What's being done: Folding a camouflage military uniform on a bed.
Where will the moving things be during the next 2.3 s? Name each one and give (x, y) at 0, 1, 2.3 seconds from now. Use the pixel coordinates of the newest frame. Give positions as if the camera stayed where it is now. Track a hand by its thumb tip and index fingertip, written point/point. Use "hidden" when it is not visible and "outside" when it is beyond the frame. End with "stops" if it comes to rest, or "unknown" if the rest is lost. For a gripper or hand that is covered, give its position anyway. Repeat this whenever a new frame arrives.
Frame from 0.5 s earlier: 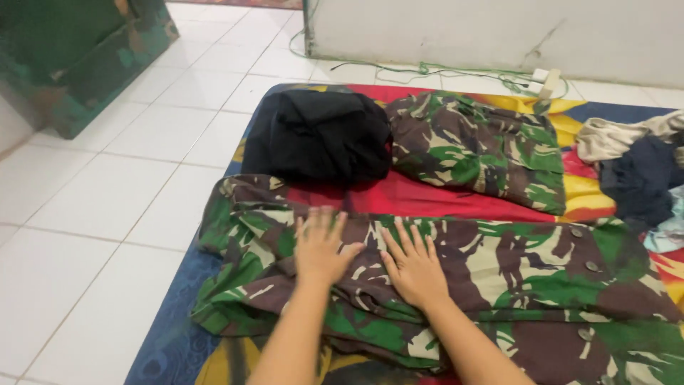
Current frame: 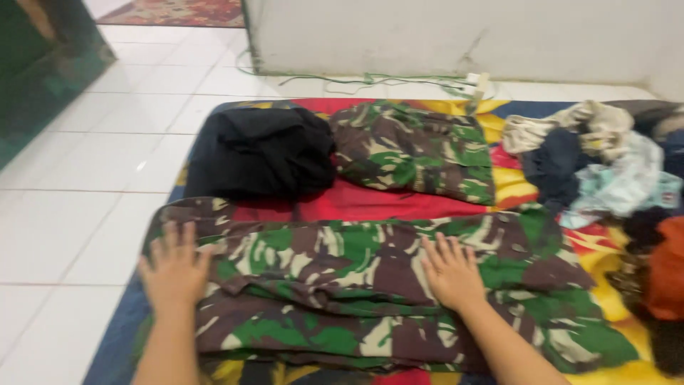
camouflage uniform shirt: (369, 291) (353, 275) (279, 271)
left hand: (212, 249)/(188, 221) (258, 249)/(243, 223) (214, 265)/(217, 259)
right hand: (424, 262)/(425, 237) (522, 276)/(549, 269) (350, 260)/(355, 262)

